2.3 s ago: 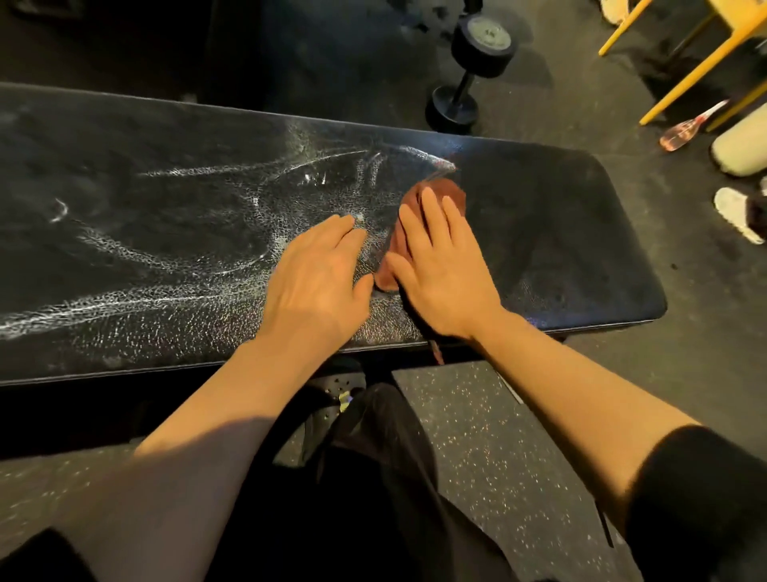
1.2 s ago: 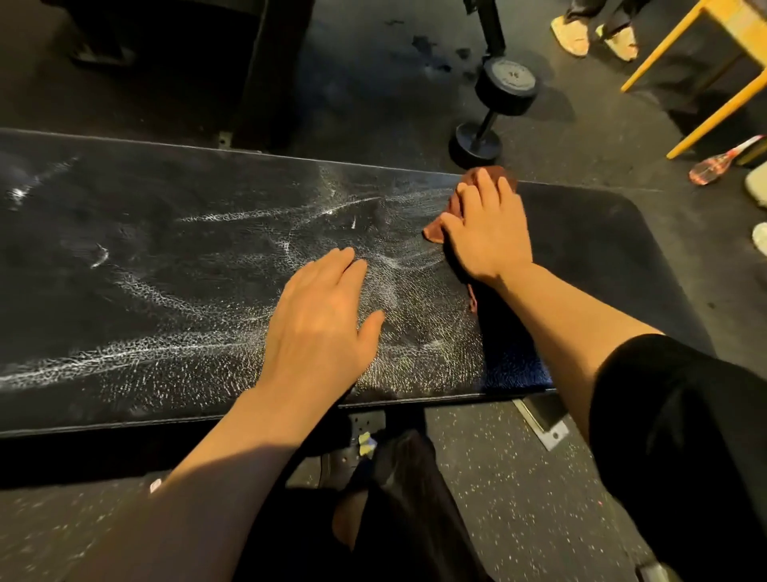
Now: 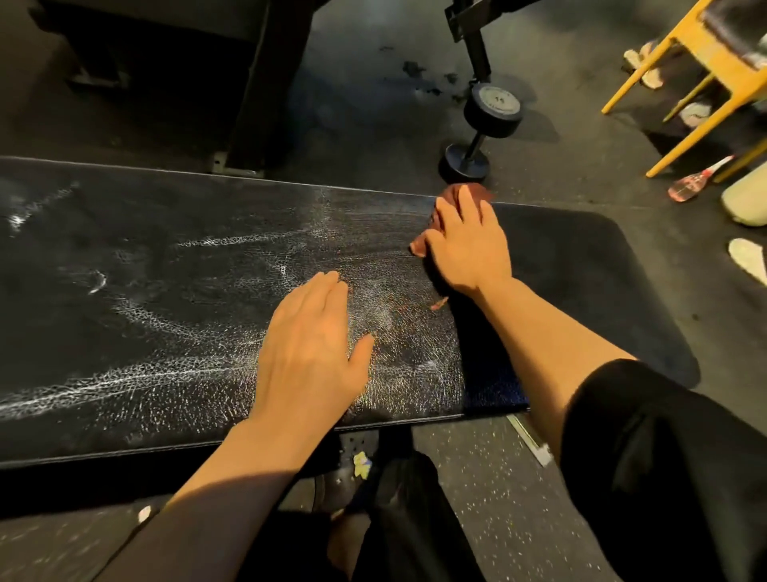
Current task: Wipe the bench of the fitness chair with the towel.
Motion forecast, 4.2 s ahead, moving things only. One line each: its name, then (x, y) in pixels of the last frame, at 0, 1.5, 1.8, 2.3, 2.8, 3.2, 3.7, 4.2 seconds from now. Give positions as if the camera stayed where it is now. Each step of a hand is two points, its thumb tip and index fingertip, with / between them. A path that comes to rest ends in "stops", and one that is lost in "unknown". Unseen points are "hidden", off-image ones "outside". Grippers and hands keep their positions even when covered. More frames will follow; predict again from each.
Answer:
reddish-brown towel: (455, 218) (399, 253) (406, 253) (414, 247) (443, 234) (398, 225) (429, 218) (365, 207)
left hand: (362, 346)/(333, 294) (385, 346)/(362, 293) (396, 345)/(374, 291) (387, 344)/(360, 286) (395, 320)/(365, 260) (399, 324)/(370, 271) (404, 337)/(381, 288) (383, 329)/(355, 285)
right hand: (428, 227)/(443, 201) (425, 243)/(422, 222) (435, 265)/(433, 257) (397, 269)/(409, 271) (385, 236)/(386, 182) (353, 238)/(341, 203) (401, 232)/(391, 206) (340, 234)/(329, 204)

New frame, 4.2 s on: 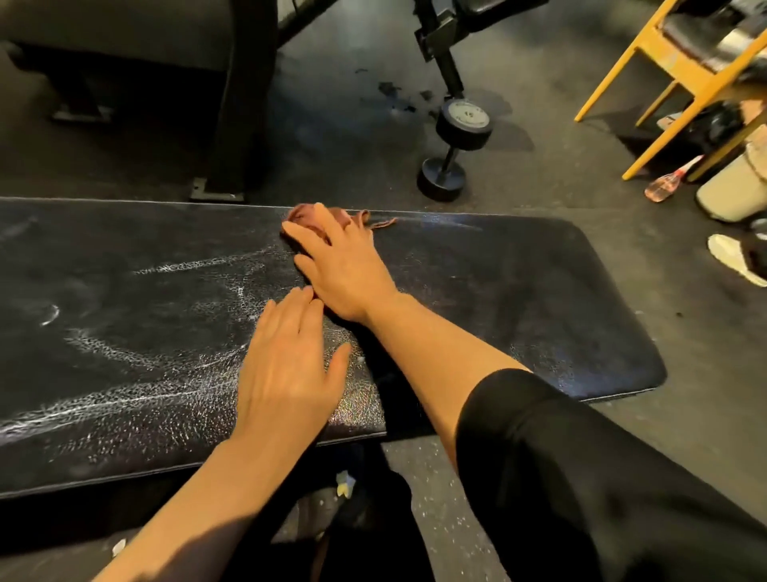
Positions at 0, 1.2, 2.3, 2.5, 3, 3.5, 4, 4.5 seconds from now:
reddish-brown towel: (324, 226) (307, 215) (356, 304) (406, 315) (358, 362) (373, 375) (440, 384) (499, 350)
left hand: (342, 344)/(314, 303) (329, 329)/(311, 304) (336, 458)/(323, 399) (322, 483)/(312, 413) (298, 499)/(288, 428) (290, 495)/(295, 415) (361, 485)/(368, 409) (410, 448)/(413, 373)
right hand: (299, 253)/(289, 224) (280, 256)/(266, 229) (317, 339)/(315, 294) (385, 360)/(368, 314) (334, 419)/(316, 358) (335, 429)/(329, 367) (420, 427)/(409, 369) (525, 318)/(556, 280)

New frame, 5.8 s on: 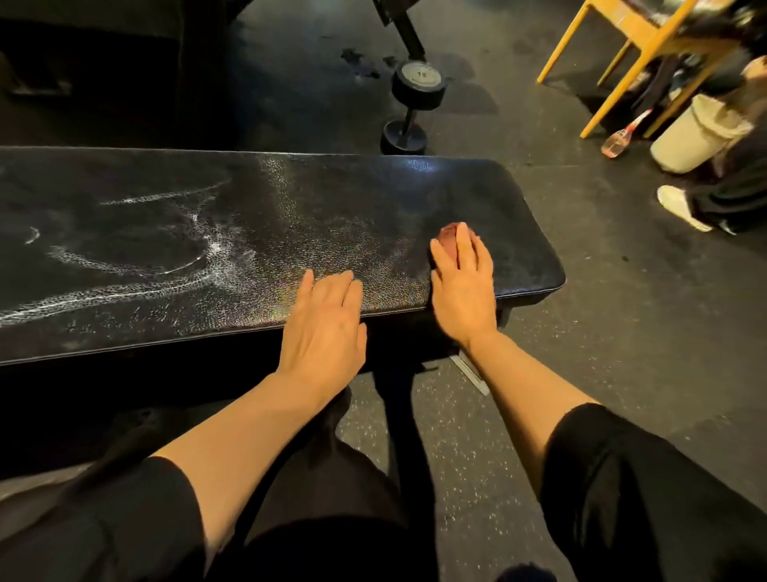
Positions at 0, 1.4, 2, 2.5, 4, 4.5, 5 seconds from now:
reddish-brown towel: (458, 246) (301, 260) (222, 290) (209, 299) (225, 280) (280, 266) (291, 246)
left hand: (353, 332)/(349, 288) (137, 342)/(116, 303) (123, 364)/(110, 308) (124, 367)/(108, 310) (156, 332)/(153, 295) (172, 322)/(169, 283) (168, 311)/(161, 276)
right hand: (436, 273)/(434, 241) (277, 272)/(267, 228) (185, 304)/(179, 269) (190, 330)/(162, 272) (200, 278)/(203, 246) (261, 267)/(268, 236) (255, 249)/(285, 229)

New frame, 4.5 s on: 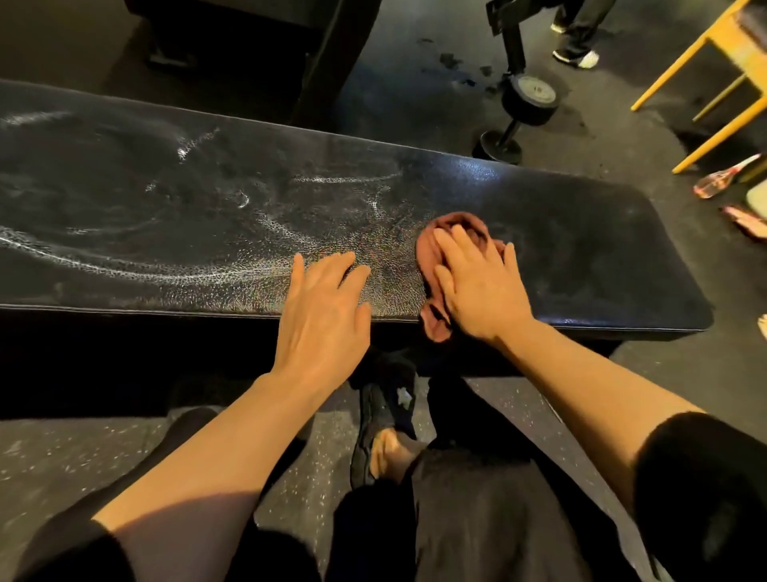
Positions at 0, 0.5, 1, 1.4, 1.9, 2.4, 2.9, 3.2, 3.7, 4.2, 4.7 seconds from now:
reddish-brown towel: (453, 264) (463, 246) (387, 205) (369, 221) (349, 194) (298, 160) (222, 133) (326, 145) (228, 149) (398, 173) (256, 208)
left hand: (363, 301)/(363, 264) (359, 291)/(355, 256) (329, 256)/(321, 222) (320, 248)/(314, 212) (311, 254)/(303, 220) (286, 255)/(272, 220) (256, 253)/(230, 213) (259, 253)/(228, 214) (235, 255)/(203, 217) (275, 271)/(245, 232) (203, 315)/(162, 275)
right hand: (441, 262)/(439, 232) (439, 244)/(449, 228) (360, 199)/(363, 178) (345, 219)/(346, 198) (330, 201)/(332, 177) (274, 167)/(281, 143) (184, 143)/(199, 123) (296, 151)/(307, 142) (190, 159)/(200, 127) (360, 175)/(381, 163) (225, 220)/(228, 185)

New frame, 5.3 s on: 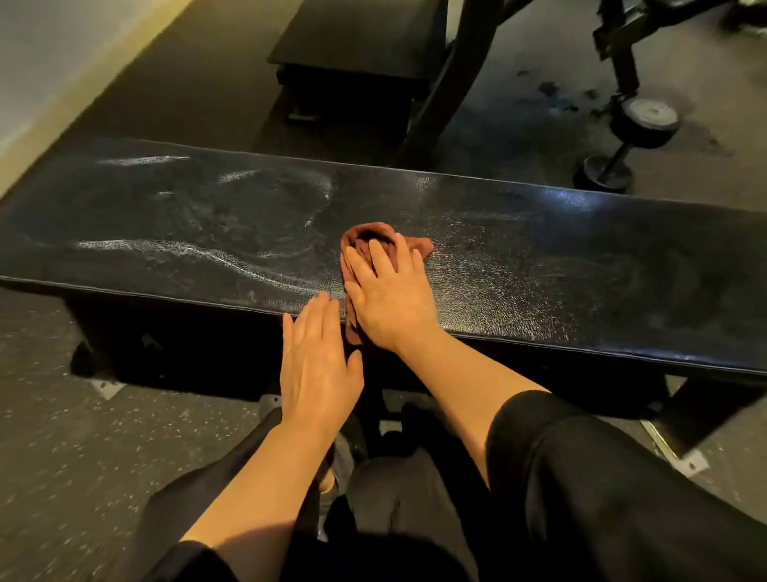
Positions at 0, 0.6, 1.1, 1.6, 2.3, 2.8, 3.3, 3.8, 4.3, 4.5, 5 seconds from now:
reddish-brown towel: (378, 264) (417, 273) (487, 284) (512, 287) (506, 219) (437, 240) (285, 260) (283, 223) (286, 245) (203, 236) (236, 236)
left hand: (353, 354)/(331, 299) (349, 349)/(325, 294) (397, 361)/(393, 301) (458, 335)/(454, 298) (406, 297)/(393, 270) (330, 313)/(311, 286) (255, 318)/(238, 289) (245, 304)/(226, 277) (217, 309)/(201, 282) (178, 320)/(170, 284) (201, 312)/(183, 278)
right hand: (351, 279)/(355, 247) (383, 285)/(395, 252) (463, 297)/(468, 265) (495, 298)/(490, 271) (471, 224)/(485, 203) (410, 253)/(415, 237) (264, 289)/(268, 259) (257, 244)/(263, 214) (258, 268)/(267, 232) (173, 264)/(177, 232) (211, 256)/(216, 229)

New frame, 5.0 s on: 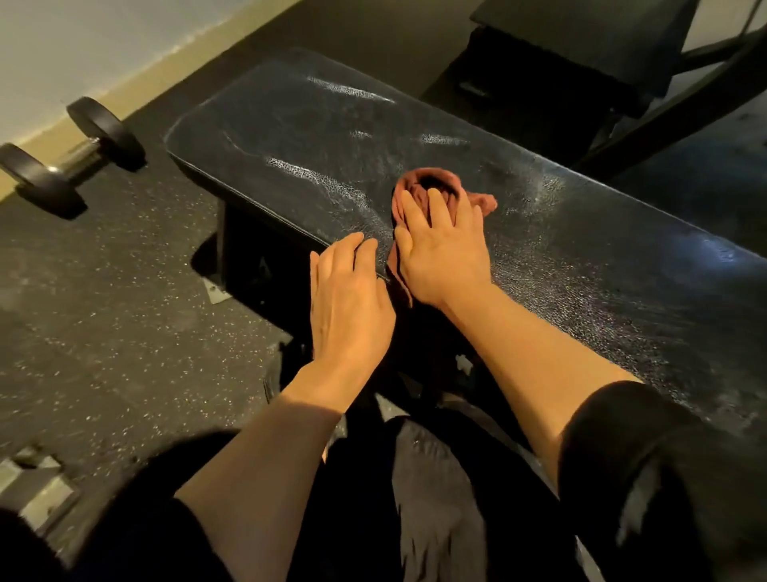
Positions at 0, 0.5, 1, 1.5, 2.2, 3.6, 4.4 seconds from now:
reddish-brown towel: (431, 211) (457, 192) (534, 174) (491, 168) (441, 149) (437, 160) (497, 225)
left hand: (371, 281)/(365, 238) (369, 276)/(370, 240) (449, 258)/(453, 234) (438, 256)/(433, 226) (369, 233)/(363, 204) (422, 260)/(411, 226) (449, 290)/(443, 255)
right hand: (402, 225)/(409, 194) (427, 204)/(430, 177) (495, 186)/(505, 161) (454, 188)/(463, 158) (417, 178)/(416, 164) (405, 185)/(407, 158) (523, 209)/(532, 219)

